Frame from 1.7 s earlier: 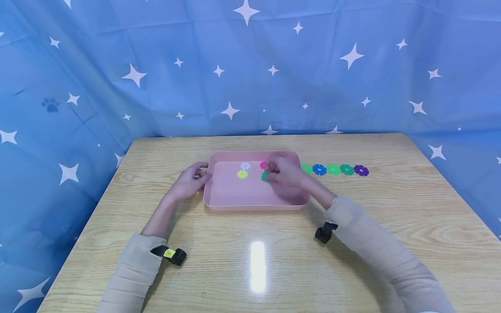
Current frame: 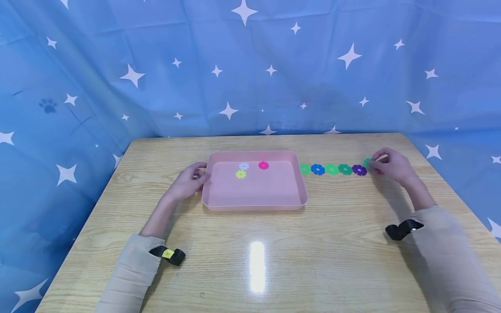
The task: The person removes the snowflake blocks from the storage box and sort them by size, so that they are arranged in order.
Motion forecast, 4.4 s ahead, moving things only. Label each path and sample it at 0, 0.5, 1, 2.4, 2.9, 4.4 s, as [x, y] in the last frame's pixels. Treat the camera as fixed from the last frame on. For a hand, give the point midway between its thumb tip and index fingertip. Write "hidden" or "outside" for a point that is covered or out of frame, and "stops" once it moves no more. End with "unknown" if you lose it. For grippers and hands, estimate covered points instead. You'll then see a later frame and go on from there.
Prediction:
pink snowflake block: [263, 165] [263, 165] [263, 165] [263, 165] [264, 165] [303, 152]
right hand: [378, 161] [383, 168] [380, 162] [281, 160] [268, 165] [310, 151]

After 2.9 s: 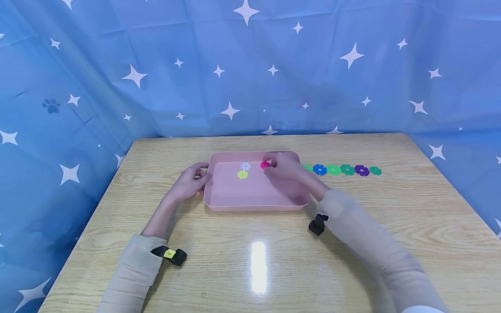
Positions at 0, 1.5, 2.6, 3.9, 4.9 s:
pink snowflake block: [265, 165] [305, 152] [387, 165] hidden [387, 171]
right hand: [270, 165] [312, 151] [396, 163] [374, 156] [280, 159]

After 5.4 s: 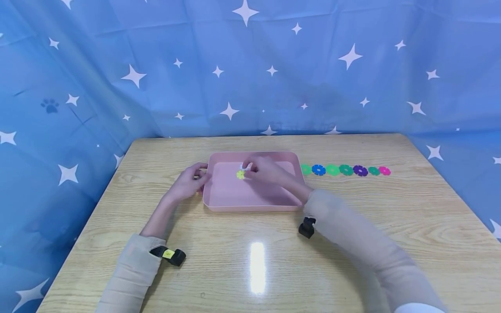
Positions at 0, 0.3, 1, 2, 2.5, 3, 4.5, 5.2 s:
yellow snowflake block: [241, 175] [242, 175] [246, 178] [291, 157] [330, 158] [377, 159] [395, 169] [396, 169]
right hand: [251, 173] [249, 175] [254, 176] [300, 158] [340, 158] [387, 160] [411, 167] [388, 157]

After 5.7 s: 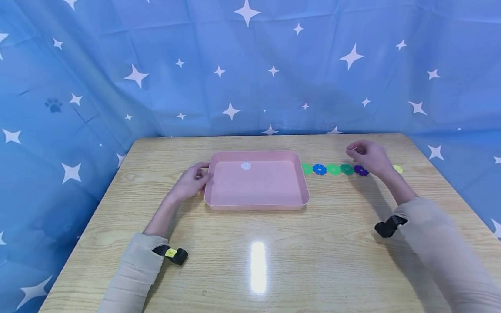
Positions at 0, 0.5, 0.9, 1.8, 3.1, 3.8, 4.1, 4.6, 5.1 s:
white snowflake block: [246, 166] [246, 166] [246, 166] [245, 168] [271, 156] [319, 148] [343, 152] [385, 161] [409, 167]
right hand: [354, 150] [314, 147] [281, 153] [252, 168] [278, 155] [326, 149] [352, 153] [395, 160] [420, 167]

